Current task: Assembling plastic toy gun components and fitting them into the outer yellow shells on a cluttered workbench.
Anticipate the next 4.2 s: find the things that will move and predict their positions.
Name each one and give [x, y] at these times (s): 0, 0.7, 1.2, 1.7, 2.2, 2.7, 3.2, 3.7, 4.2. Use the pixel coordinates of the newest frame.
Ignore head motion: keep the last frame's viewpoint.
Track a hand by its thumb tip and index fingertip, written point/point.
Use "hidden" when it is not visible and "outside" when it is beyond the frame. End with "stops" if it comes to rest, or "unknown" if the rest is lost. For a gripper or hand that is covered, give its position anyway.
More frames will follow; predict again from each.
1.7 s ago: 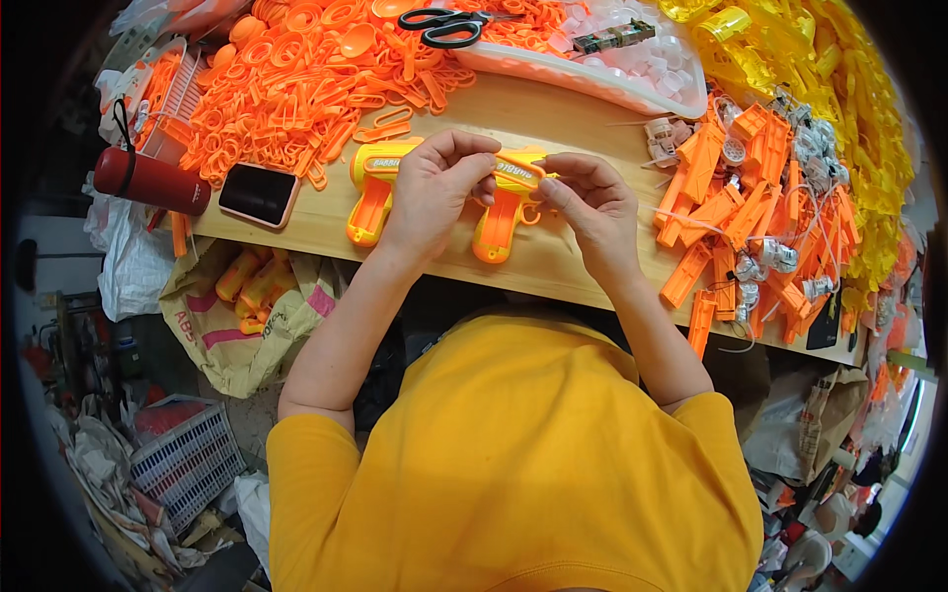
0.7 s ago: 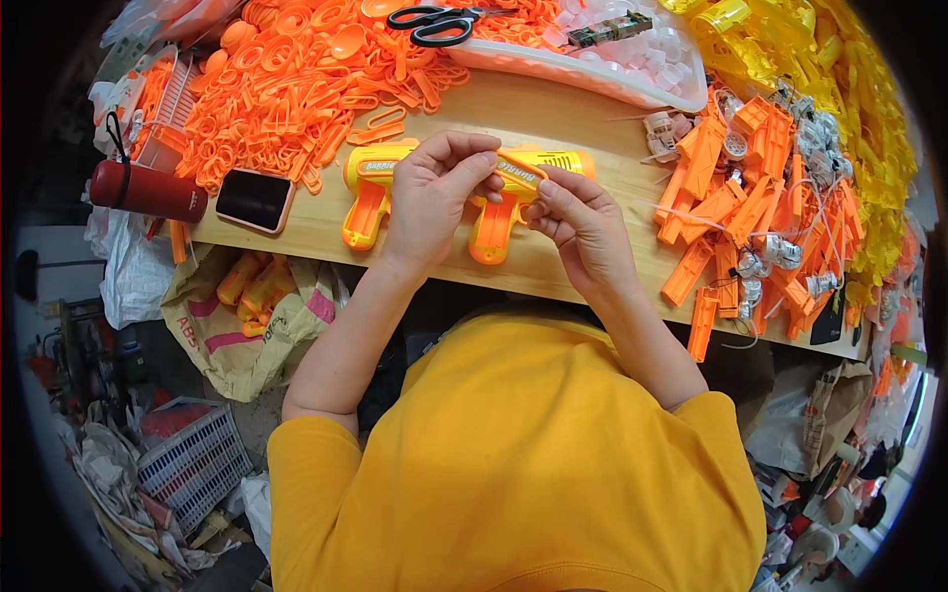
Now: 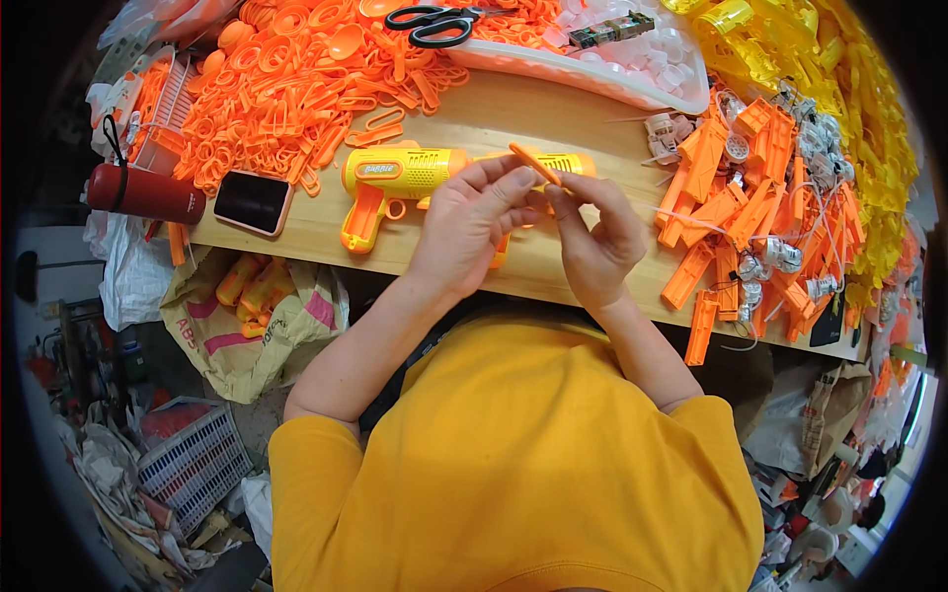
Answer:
yellow and orange toy gun: [393, 175] [393, 175] [393, 175] [393, 175] [393, 175] [393, 175] [393, 201] [216, 308] hidden
yellow and orange toy gun: [550, 172] [524, 177] [552, 197] [560, 208] [560, 210] [563, 206] [575, 202] [228, 268] hidden
small orange label plate: [535, 164] [521, 178] [548, 193] [559, 205] [562, 209] [568, 198] [581, 187] hidden hidden
left hand: [519, 171]/[527, 158] [512, 193]/[516, 173] [534, 203]/[534, 195] [538, 204]/[542, 175] [547, 207]/[544, 179] [476, 187]/[485, 125] [429, 195]/[410, 130] [203, 307]/[213, 270] [170, 321]/[177, 305]
right hand: [555, 193]/[572, 174] [539, 192]/[544, 151] [567, 209]/[568, 174] [580, 207]/[593, 191] [581, 211]/[595, 195] [597, 211]/[603, 182] [601, 230]/[601, 173] [249, 290]/[257, 227] [391, 177]/[389, 170]

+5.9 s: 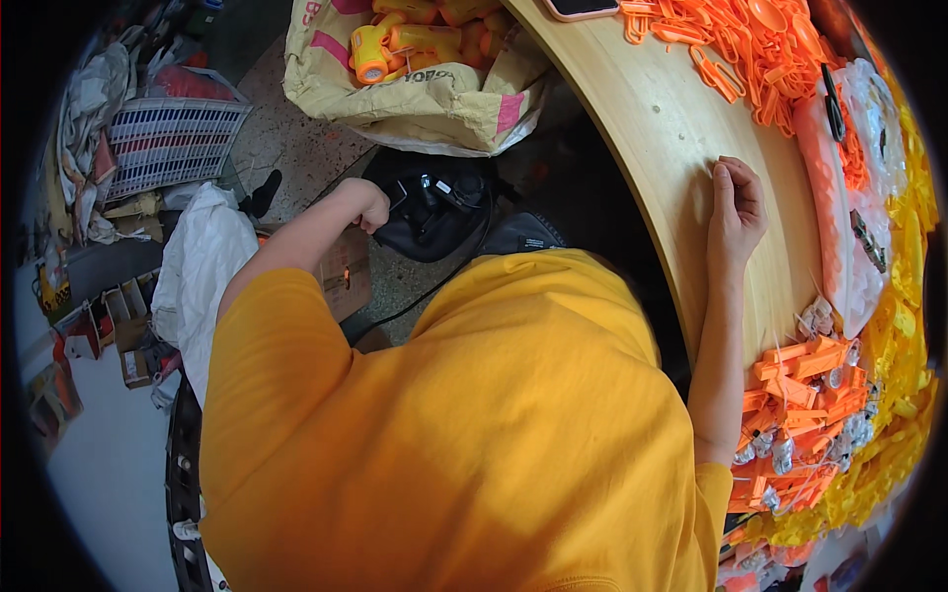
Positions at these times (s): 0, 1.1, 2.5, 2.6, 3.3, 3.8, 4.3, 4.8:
left hand: [367, 231]/[366, 231] [468, 202]/[476, 196] [845, 192]/[864, 174] [840, 191]/[858, 170] [840, 195]/[836, 176] [842, 196]/[836, 179] [844, 199]/[837, 182] [844, 203]/[839, 183]

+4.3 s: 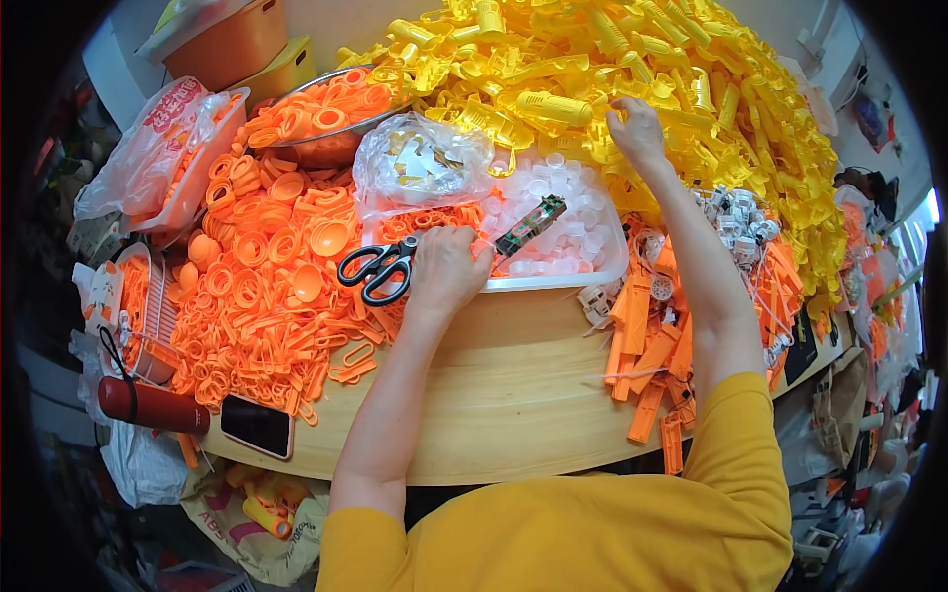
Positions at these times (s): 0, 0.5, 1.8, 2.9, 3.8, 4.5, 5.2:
yellow gun shell half: hidden [543, 110] [528, 142] [486, 222] [465, 290] [459, 385] [456, 384]
yellow gun shell half: hidden hidden hidden hidden [615, 259] [535, 365] [535, 358]
left hand: [484, 247]/[467, 249] [487, 248]/[471, 242] [459, 217]/[432, 197] [465, 246]/[454, 216] [452, 273]/[444, 232] [478, 404]/[468, 370] [636, 362]/[644, 309]
right hand: [609, 113]/[614, 104] [558, 127]/[576, 103] [547, 171]/[551, 170] [614, 101]/[618, 90] [654, 317]/[652, 308] [541, 416]/[545, 393] [674, 223]/[696, 208]

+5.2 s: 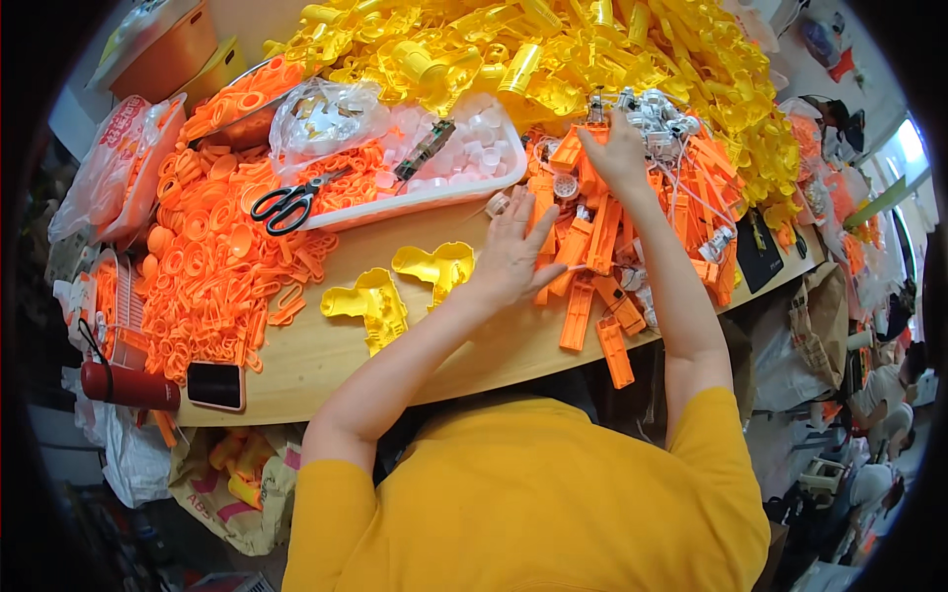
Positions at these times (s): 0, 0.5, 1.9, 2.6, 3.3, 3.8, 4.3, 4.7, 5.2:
white motor wired to orange battery box: [622, 124] [631, 122] [484, 322] [497, 295] [487, 311] [474, 332] [480, 327] [478, 350] [456, 297]
left hand: [559, 266]/[555, 210] [568, 236]/[554, 192] [448, 308]/[452, 294] [434, 337]/[422, 324] [432, 340]/[426, 343] [412, 333]/[415, 348] [426, 340]/[411, 329] [432, 334]/[447, 309] [437, 326]/[438, 320]
right hand: [583, 129]/[605, 112] [630, 82]/[623, 84] [484, 330]/[463, 304] [482, 307]/[496, 268] [497, 261]/[486, 278] [470, 284]/[461, 299] [475, 276]/[454, 295] [460, 305]/[451, 328] [437, 276]/[424, 238]

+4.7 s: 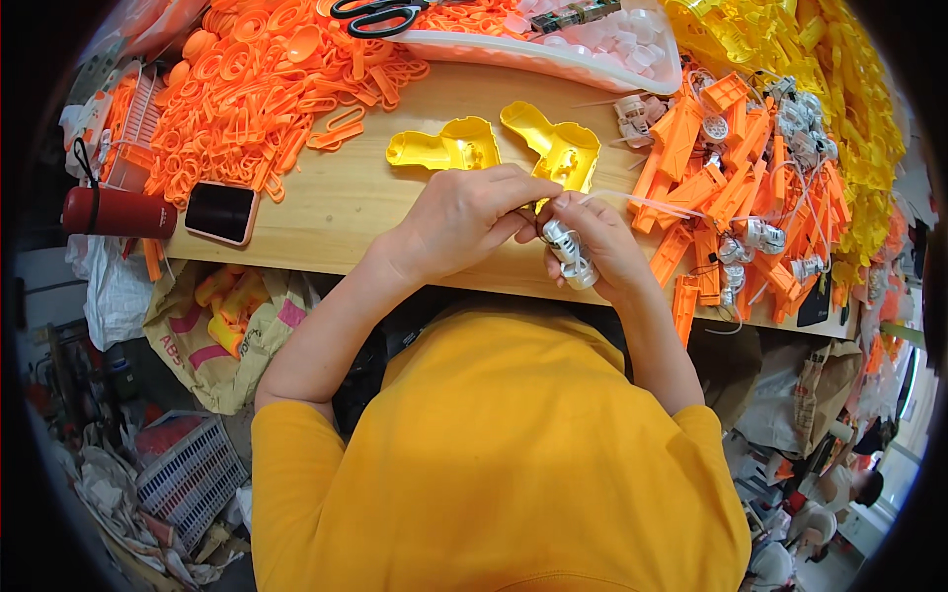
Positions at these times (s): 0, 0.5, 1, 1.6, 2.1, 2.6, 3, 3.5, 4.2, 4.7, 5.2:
yellow gun shell half: [455, 148] [455, 148] [473, 197] [483, 193] [492, 204] [492, 207] [490, 208] [485, 219] [484, 186] [474, 165] [482, 153]
white motor wired to orange battery box: [567, 253] [563, 182] [468, 140] [520, 163] [525, 174] [528, 179] [525, 178] [503, 173] [423, 138] [413, 134] [417, 121]
left hand: [520, 213]/[552, 192] [525, 207]/[528, 200] [454, 165]/[451, 150] [465, 177]/[460, 175] [475, 199]/[466, 193] [470, 200]/[471, 192] [471, 211]/[472, 192] [471, 188]/[479, 115] [446, 151]/[429, 132] [437, 138]/[425, 131] [442, 134]/[436, 127]
right hand: [565, 193]/[541, 215] [551, 149]/[551, 101] [427, 129]/[442, 99] [528, 157]/[519, 137] [528, 167]/[519, 149] [525, 176]/[523, 154] [520, 178]/[524, 152] [492, 179]/[521, 132] [516, 189]/[524, 161] [467, 181]/[495, 111] [484, 149]/[497, 93]

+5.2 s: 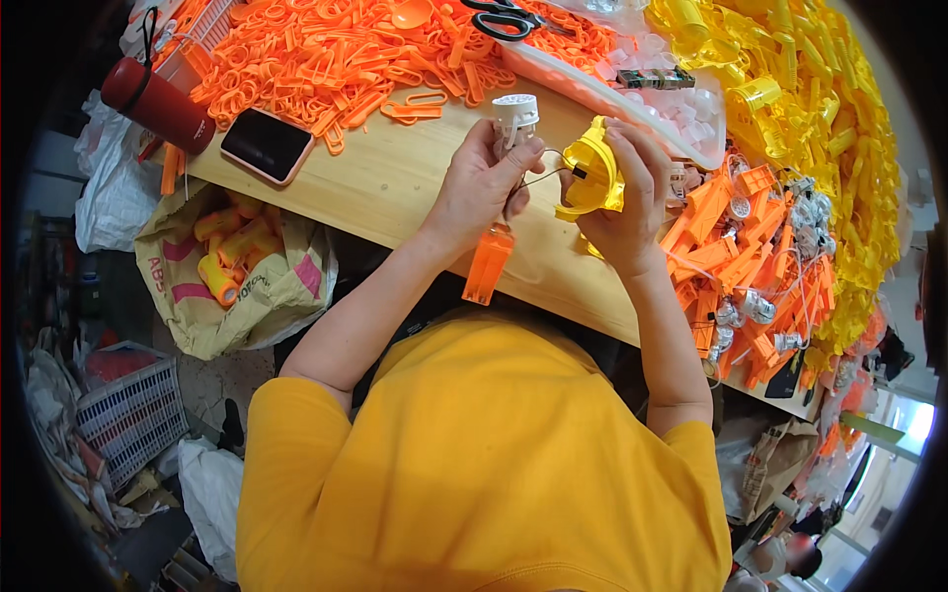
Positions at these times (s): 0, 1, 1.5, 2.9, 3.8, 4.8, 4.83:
yellow gun shell half: [591, 173] [520, 232] [558, 198] [564, 180] [533, 196] [527, 174] [528, 174]
white motor wired to orange battery box: [512, 126] [543, 167] [537, 166] [535, 170] [554, 182] [544, 185] [544, 185]
left hand: [534, 145]/[524, 137] [530, 174]/[543, 135] [535, 193]/[537, 147] [522, 196]/[532, 154] [545, 191]/[576, 153] [518, 181]/[520, 167] [516, 178]/[517, 165]
right hand: [566, 171]/[610, 130] [518, 201]/[554, 153] [529, 202]/[583, 150] [508, 174]/[560, 165] [554, 201]/[578, 172] [541, 200]/[559, 188] [541, 201]/[559, 188]

